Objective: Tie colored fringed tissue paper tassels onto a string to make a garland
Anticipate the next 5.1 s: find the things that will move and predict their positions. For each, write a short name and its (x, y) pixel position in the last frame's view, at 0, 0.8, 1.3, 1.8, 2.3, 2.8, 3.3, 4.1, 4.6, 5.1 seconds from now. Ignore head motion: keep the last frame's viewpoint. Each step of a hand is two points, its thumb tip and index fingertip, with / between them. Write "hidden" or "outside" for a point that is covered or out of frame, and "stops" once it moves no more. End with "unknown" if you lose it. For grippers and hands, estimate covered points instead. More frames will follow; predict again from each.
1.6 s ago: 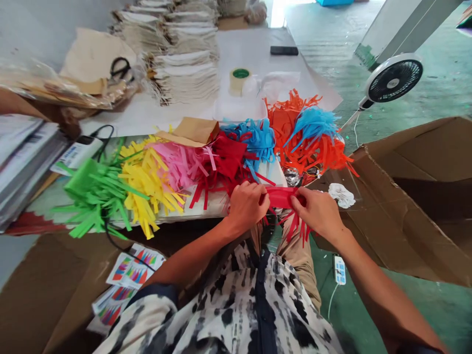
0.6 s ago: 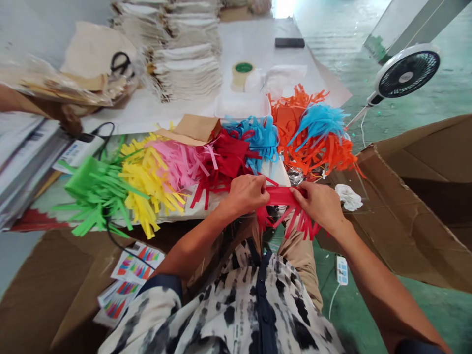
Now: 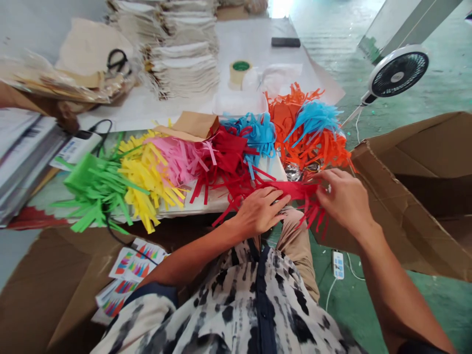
red fringed tissue tassel: (289, 191) (288, 191) (278, 197) (277, 198) (277, 197) (282, 198) (269, 196) (276, 193) stops
left hand: (286, 217)/(291, 199) (277, 208)/(280, 198) (274, 219)/(280, 207) (263, 195)/(259, 198) (262, 191)/(259, 188) (262, 206)/(271, 203) (245, 196)/(250, 200) (266, 194)/(263, 197) (261, 189)/(255, 193) (252, 196)/(259, 196)
right hand: (318, 187)/(312, 180) (299, 202)/(296, 199) (290, 213)/(281, 202) (290, 199)/(294, 202) (289, 196)/(295, 197) (300, 211)/(291, 205) (291, 207)/(286, 201) (291, 196)/(290, 196) (289, 192)/(295, 196) (299, 202)/(289, 197)

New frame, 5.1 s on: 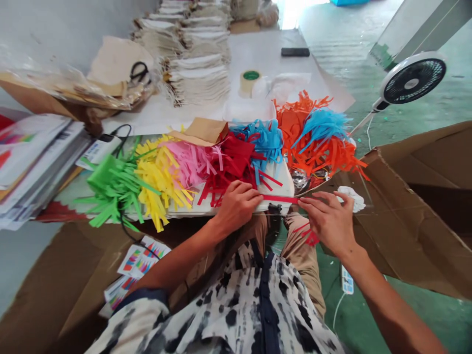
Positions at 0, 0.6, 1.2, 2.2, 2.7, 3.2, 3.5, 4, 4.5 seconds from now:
red fringed tissue tassel: (280, 199) (285, 200) (280, 194) (277, 235) (271, 260) (225, 215) (218, 203) (198, 197) (217, 214)
left hand: (259, 199)/(265, 200) (277, 196)/(277, 199) (268, 191)/(266, 189) (285, 226)/(286, 225) (288, 215)/(280, 211) (252, 188)/(249, 188) (242, 184)/(239, 180) (224, 172)/(224, 172) (248, 195)/(249, 194)
right hand: (306, 207)/(296, 202) (291, 199)/(291, 199) (294, 197)/(296, 197) (298, 218)/(287, 215) (287, 201)/(283, 206) (262, 125)/(260, 127) (258, 117)/(259, 115) (255, 109)/(256, 111) (255, 195)/(253, 195)

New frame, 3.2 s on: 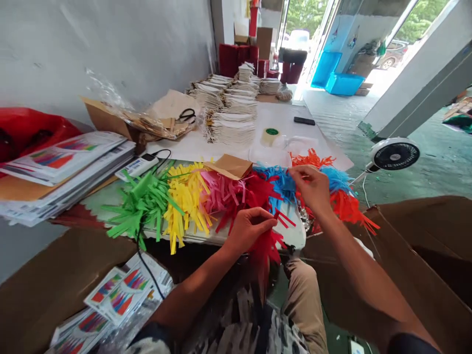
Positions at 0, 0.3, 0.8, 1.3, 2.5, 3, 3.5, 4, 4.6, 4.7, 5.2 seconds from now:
red fringed tissue tassel: (265, 244) (256, 238) (248, 228) (271, 237) (292, 290) (298, 288) (297, 301) (294, 284) (323, 162) (326, 169) (326, 169)
left hand: (281, 223)/(275, 223) (269, 218)/(264, 214) (258, 205)/(254, 206) (286, 229)/(281, 229) (307, 291)/(310, 293) (311, 292)/(312, 285) (316, 288)/(312, 292) (306, 263)/(296, 273) (260, 208)/(259, 205) (257, 206)/(257, 205) (255, 200)/(256, 202)
right hand: (289, 173)/(285, 174) (277, 163)/(277, 162) (278, 158)/(277, 159) (286, 230)/(284, 230) (323, 299)/(320, 298) (323, 295)/(323, 299) (326, 284)/(324, 287) (313, 251)/(310, 261) (310, 176)/(307, 166) (305, 181)/(301, 172) (261, 200)/(257, 202)

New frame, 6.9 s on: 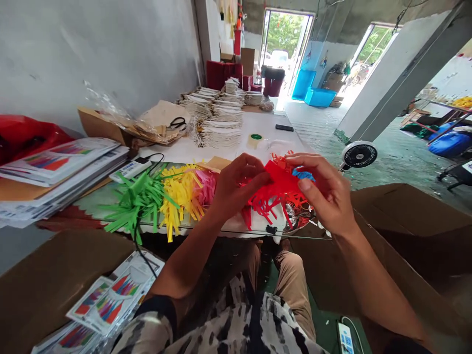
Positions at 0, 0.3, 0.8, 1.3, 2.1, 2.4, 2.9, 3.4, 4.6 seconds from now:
red fringed tissue tassel: (277, 184) (287, 195) (284, 207) (297, 206) (295, 222) (295, 218) (283, 217) (286, 221) (286, 221)
left hand: (271, 176)/(264, 174) (281, 175)/(277, 176) (282, 183)/(279, 179) (305, 228)/(299, 195) (304, 214)/(307, 218) (295, 203)/(292, 209) (282, 210)/(283, 196) (282, 231)/(280, 233) (274, 214)/(271, 215)
right hand: (296, 182)/(287, 166) (290, 223)/(298, 170) (307, 198)/(299, 193) (306, 192)/(301, 188) (304, 208)/(298, 197) (301, 210)/(296, 208) (294, 213)/(293, 218) (291, 238)/(288, 219) (294, 221)/(300, 227)

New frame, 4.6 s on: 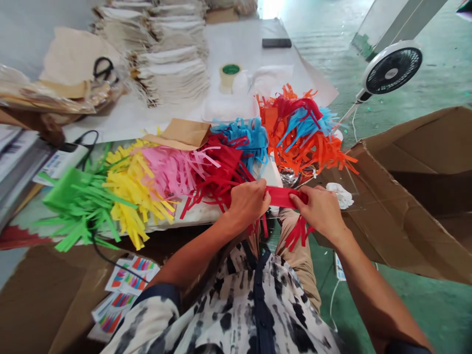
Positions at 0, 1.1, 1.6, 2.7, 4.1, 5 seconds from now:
red fringed tissue tassel: (281, 198) (278, 197) (288, 197) (282, 201) (290, 203) (280, 197)
left hand: (264, 192)/(261, 192) (261, 209)/(263, 205) (276, 211)/(284, 204) (271, 207)/(269, 206) (274, 206)/(277, 208) (269, 195)/(265, 198)
right hand: (292, 195)/(300, 202) (296, 216)/(292, 206) (295, 210)/(293, 205) (295, 208)/(295, 208) (301, 213)/(296, 207) (291, 201)/(293, 201)

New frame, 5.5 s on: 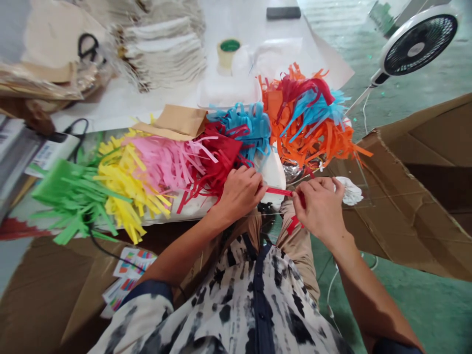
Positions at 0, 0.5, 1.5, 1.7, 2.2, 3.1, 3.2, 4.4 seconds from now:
red fringed tissue tassel: (279, 192) (280, 192) (280, 190) (278, 189) (282, 202) (266, 267) (260, 278) (242, 244)
left hand: (265, 186)/(258, 186) (257, 193)/(263, 196) (270, 187)/(267, 190) (266, 184)/(266, 185) (274, 213)/(275, 203) (285, 274)/(285, 261) (285, 279)/(283, 262) (258, 223)/(256, 220)
right hand: (294, 193)/(298, 196) (307, 202)/(298, 199) (290, 192)/(291, 193) (291, 191)/(293, 194) (295, 203)/(291, 201) (296, 243)/(283, 231) (293, 244)/(282, 230) (256, 205)/(258, 214)

